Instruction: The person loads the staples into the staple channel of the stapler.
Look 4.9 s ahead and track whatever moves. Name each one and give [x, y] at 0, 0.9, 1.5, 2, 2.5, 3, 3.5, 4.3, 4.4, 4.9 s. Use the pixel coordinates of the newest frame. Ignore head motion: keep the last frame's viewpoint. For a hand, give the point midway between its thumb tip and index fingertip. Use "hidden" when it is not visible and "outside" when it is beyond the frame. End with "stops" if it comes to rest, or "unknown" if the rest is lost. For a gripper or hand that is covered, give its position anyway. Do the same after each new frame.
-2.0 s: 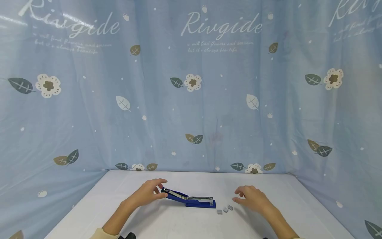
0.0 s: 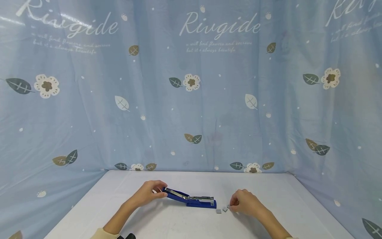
small silver staple strip: [229, 206] [229, 207] [229, 203] [222, 194] [216, 195] [215, 196] stops
right hand: [231, 211] [231, 211] [231, 207] [223, 198] [217, 198] [215, 200] stops

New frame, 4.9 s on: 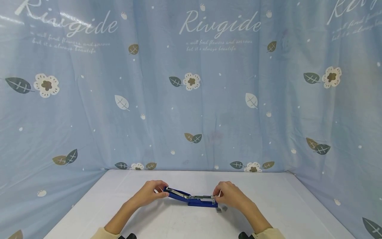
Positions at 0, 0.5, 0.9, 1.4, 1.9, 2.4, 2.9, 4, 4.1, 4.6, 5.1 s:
right hand: [213, 200] [213, 200] [213, 201] [213, 201] [213, 201] [216, 203] [220, 205] [224, 209] stops

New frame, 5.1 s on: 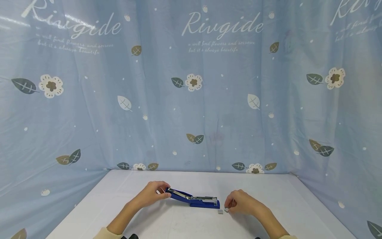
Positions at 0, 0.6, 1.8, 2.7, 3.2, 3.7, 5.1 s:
small silver staple strip: [227, 210] [226, 210] [225, 209] [227, 208] [227, 206] [227, 205] [225, 200]
right hand: [227, 213] [227, 212] [227, 213] [228, 211] [229, 210] [229, 209] [225, 204]

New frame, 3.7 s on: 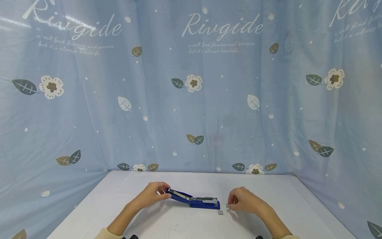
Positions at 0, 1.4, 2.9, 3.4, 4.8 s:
small silver staple strip: [227, 206] [225, 201] [214, 197] [212, 199] [210, 199]
right hand: [229, 209] [225, 204] [214, 200] [212, 201] [210, 202]

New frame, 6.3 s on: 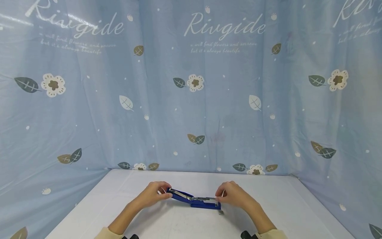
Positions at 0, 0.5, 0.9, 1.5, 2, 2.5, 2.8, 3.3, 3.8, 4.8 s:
right hand: [215, 201] [220, 202] [222, 206] [223, 210] [222, 215] stops

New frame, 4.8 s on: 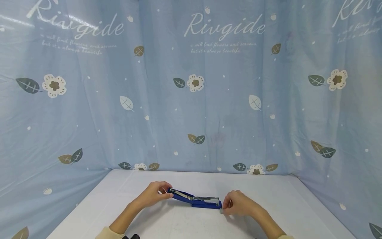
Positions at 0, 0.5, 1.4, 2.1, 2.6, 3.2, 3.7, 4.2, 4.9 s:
small silver staple strip: [221, 210] [221, 207] [221, 201] [219, 196] [215, 195] [211, 195] [211, 197] [210, 198] [208, 199]
right hand: [223, 214] [222, 210] [222, 205] [220, 199] [215, 198] [212, 198] [212, 200] [211, 201] [208, 202]

